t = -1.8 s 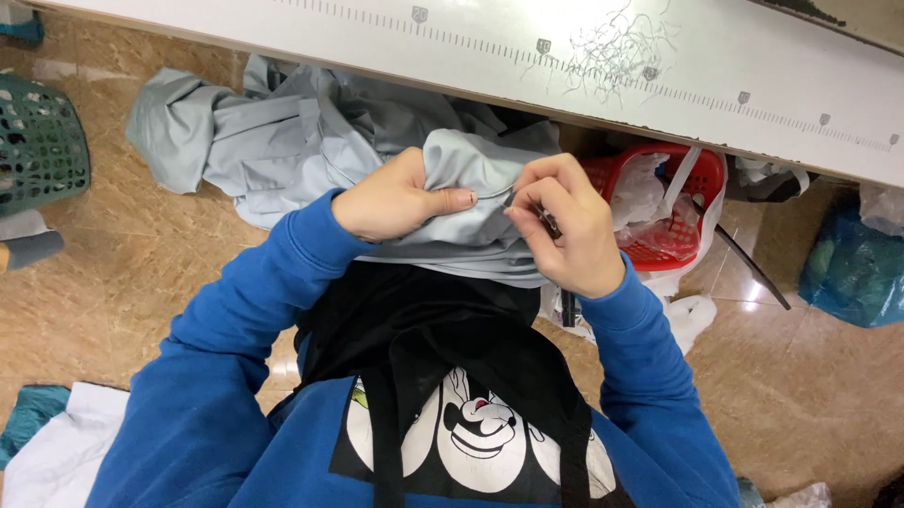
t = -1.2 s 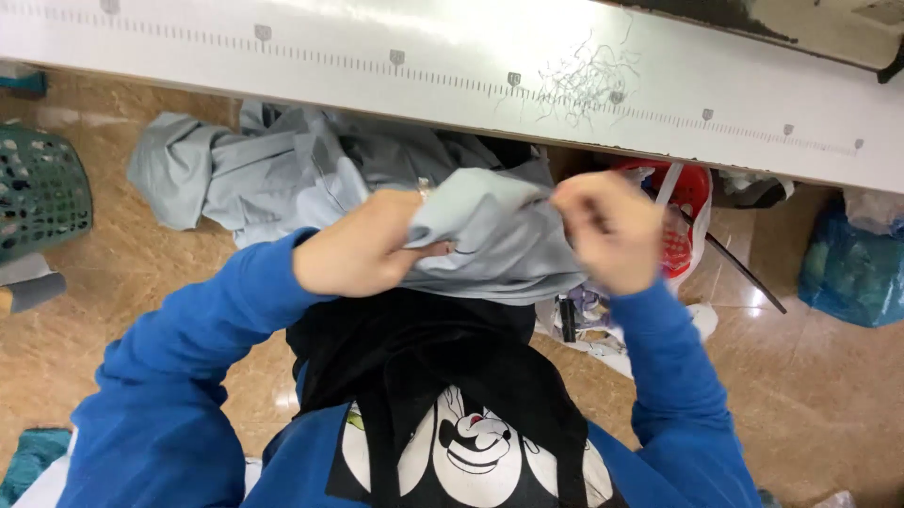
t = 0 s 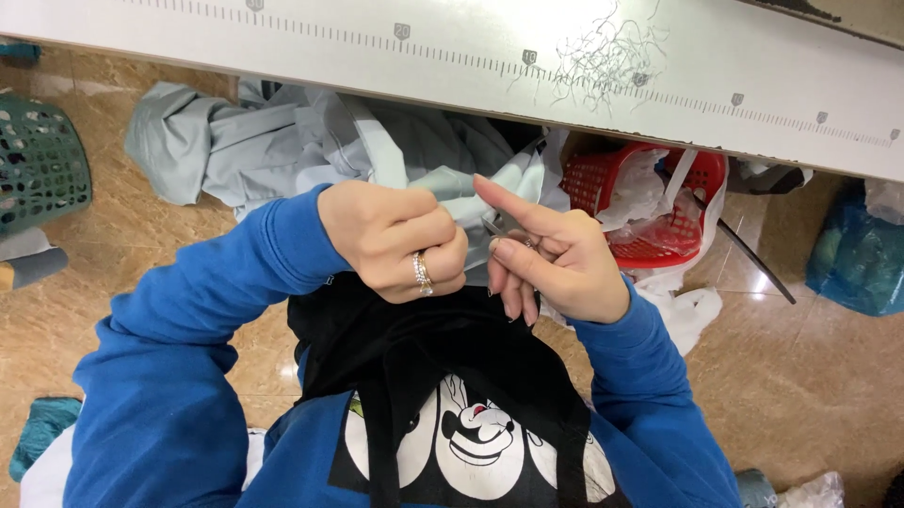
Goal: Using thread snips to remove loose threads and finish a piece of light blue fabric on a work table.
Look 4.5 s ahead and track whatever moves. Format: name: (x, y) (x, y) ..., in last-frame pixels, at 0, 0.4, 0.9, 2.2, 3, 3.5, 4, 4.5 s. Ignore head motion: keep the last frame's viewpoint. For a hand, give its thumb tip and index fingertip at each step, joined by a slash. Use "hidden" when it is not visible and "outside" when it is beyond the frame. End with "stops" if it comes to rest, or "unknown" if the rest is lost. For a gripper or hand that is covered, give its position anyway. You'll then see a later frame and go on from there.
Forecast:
light blue fabric garment: (353, 158) (353, 160) (352, 162) (360, 168) (351, 172) stops
metal thread snips: (511, 234) (511, 228) (556, 223) (758, 80) (509, 230) (510, 229) (541, 236) (612, 185)
left hand: (467, 262)/(442, 247) (463, 263)/(444, 251) (466, 259)/(444, 248) (463, 210)/(464, 208) (457, 180)/(475, 202) (462, 176)/(477, 204) (467, 176)/(479, 213) (472, 157)/(487, 168)
right hand: (500, 248)/(474, 196) (492, 246)/(476, 189) (505, 193)/(514, 197) (714, 59)/(729, 46) (503, 238)/(488, 186) (503, 237)/(489, 189) (502, 216)/(504, 188) (581, 168)/(563, 174)

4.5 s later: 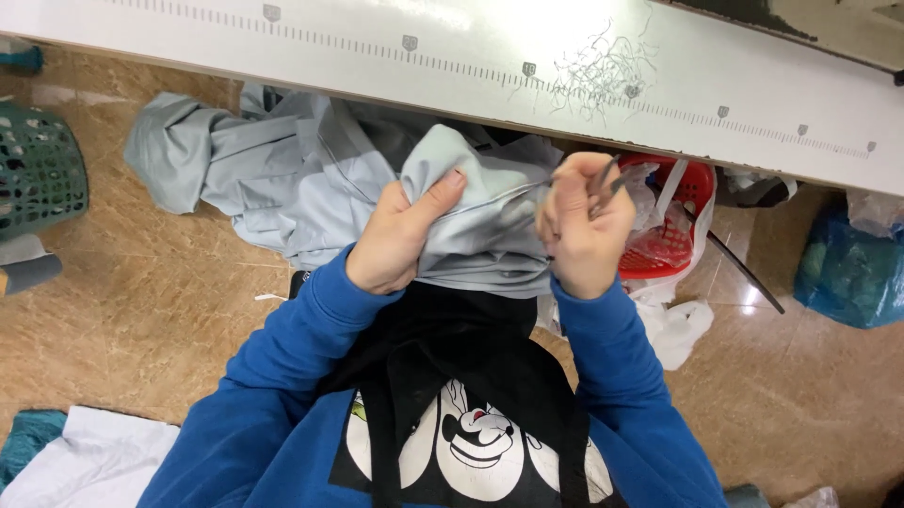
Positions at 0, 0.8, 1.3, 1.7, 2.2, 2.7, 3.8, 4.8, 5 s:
light blue fabric garment: (356, 181) (351, 175) (352, 178) (357, 176) (364, 178) (362, 174) (357, 164) (357, 158) (377, 152)
metal thread snips: (605, 188) (580, 208) (560, 217) (623, 174) (711, 114) (714, 97) (546, 229) (535, 235) (626, 196)
left hand: (471, 161)/(485, 171) (471, 174)/(480, 163) (487, 206)/(490, 176) (470, 228)/(465, 224) (459, 305)/(427, 271) (457, 209)/(444, 240) (452, 250)/(430, 252) (461, 242)/(431, 241) (428, 200)/(447, 192)
right hand: (575, 171)/(558, 177) (543, 187)/(540, 191) (516, 195)/(520, 205) (477, 246)/(481, 254) (665, 73)/(673, 100) (689, 57)/(674, 57) (484, 238)/(487, 184) (481, 231)/(491, 244) (570, 172)/(572, 195)

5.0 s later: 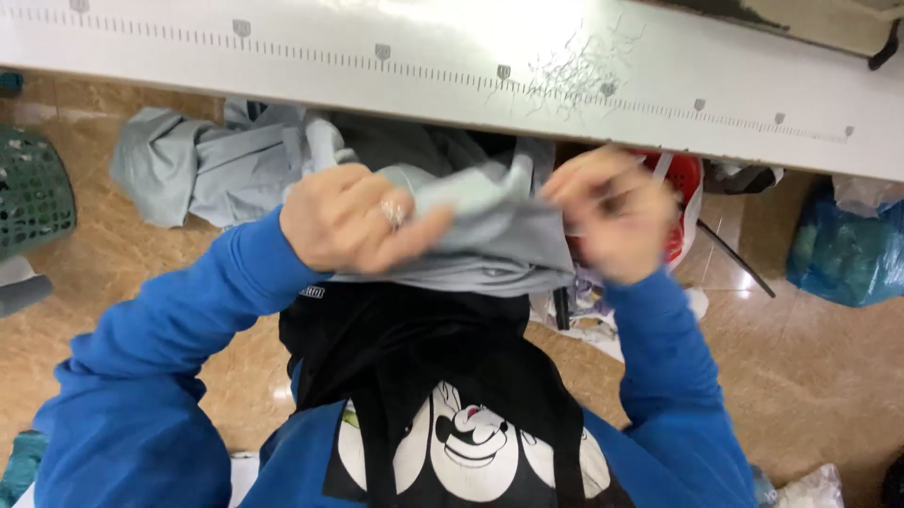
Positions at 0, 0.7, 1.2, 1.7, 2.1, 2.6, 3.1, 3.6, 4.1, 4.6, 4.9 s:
light blue fabric garment: (364, 169) (348, 191) (344, 194) (341, 195) (342, 196) (340, 197) (338, 197) (339, 196) (338, 197) (339, 193) (349, 196)
metal thread snips: (610, 202) (653, 127) (487, 246) (486, 249) (478, 247) (474, 246) (493, 275) (544, 199) (531, 235) (630, 196) (698, 169)
left hand: (416, 214)/(435, 205) (431, 197)/(444, 182) (428, 207)/(443, 196) (428, 208)/(443, 198) (427, 212)/(442, 204) (424, 213)/(442, 210) (429, 211)/(444, 211) (448, 202)/(453, 202) (461, 222)/(460, 210) (462, 245)/(452, 252) (484, 314)/(467, 295)
right hand: (555, 181)/(558, 202) (630, 119)/(642, 80) (474, 253)/(453, 200) (473, 255)/(453, 202) (470, 260)/(454, 201) (467, 254)/(452, 200) (471, 220)/(455, 215) (518, 185)/(504, 192) (482, 213)/(486, 218) (477, 265)/(479, 266) (655, 131)/(647, 155)

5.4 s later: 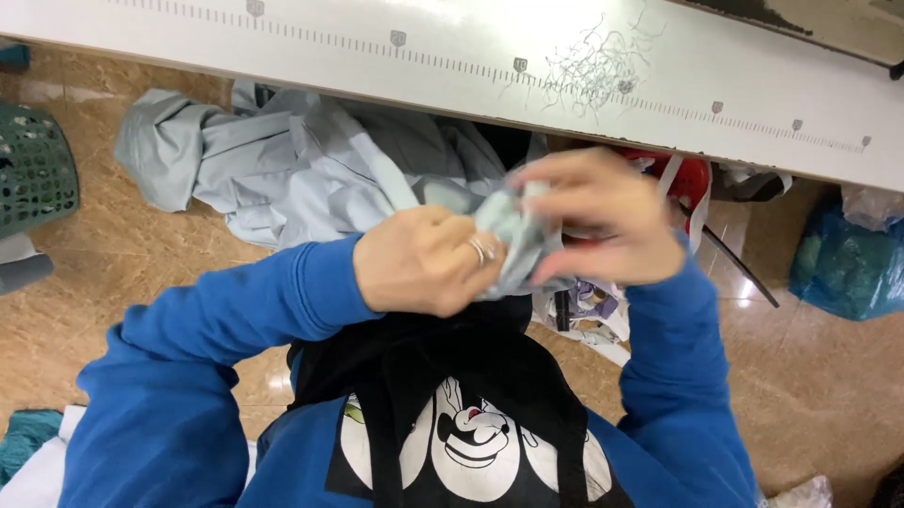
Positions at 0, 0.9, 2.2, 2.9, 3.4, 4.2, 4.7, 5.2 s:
light blue fabric garment: (350, 181) (323, 159) (325, 161) (342, 179) (363, 183) (338, 178) (329, 179) (336, 180)
metal thread snips: (582, 230) (480, 244) (517, 221) (532, 218) (678, 111) (500, 228) (493, 224) (541, 221)
left hand: (489, 252)/(483, 258) (425, 230)/(406, 243) (420, 201)/(407, 207) (450, 242)/(470, 202) (360, 213)/(374, 215) (460, 173)/(448, 228) (451, 174)/(438, 231) (452, 179)/(435, 232)
right hand: (531, 278)/(522, 204) (469, 253)/(444, 190) (482, 196)/(488, 213) (478, 211)/(477, 227) (639, 88)/(634, 70) (496, 235)/(470, 184) (492, 233)/(466, 183) (477, 230)/(491, 174)

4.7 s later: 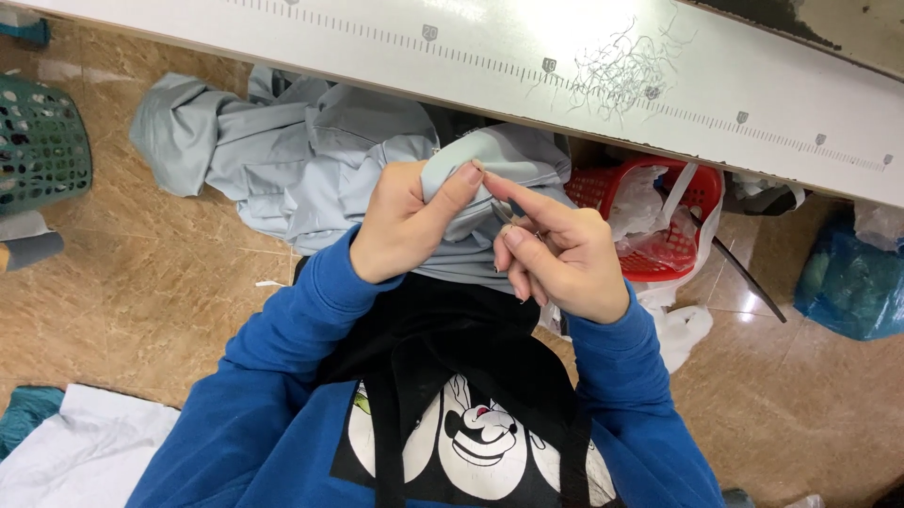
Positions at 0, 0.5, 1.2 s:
metal thread snips: (516, 222) (563, 222) (527, 241)
left hand: (479, 169)/(462, 225) (477, 174)/(456, 226) (482, 207)/(466, 203)
right hand: (513, 231)/(490, 179) (498, 227)/(515, 171) (488, 223)/(491, 228)

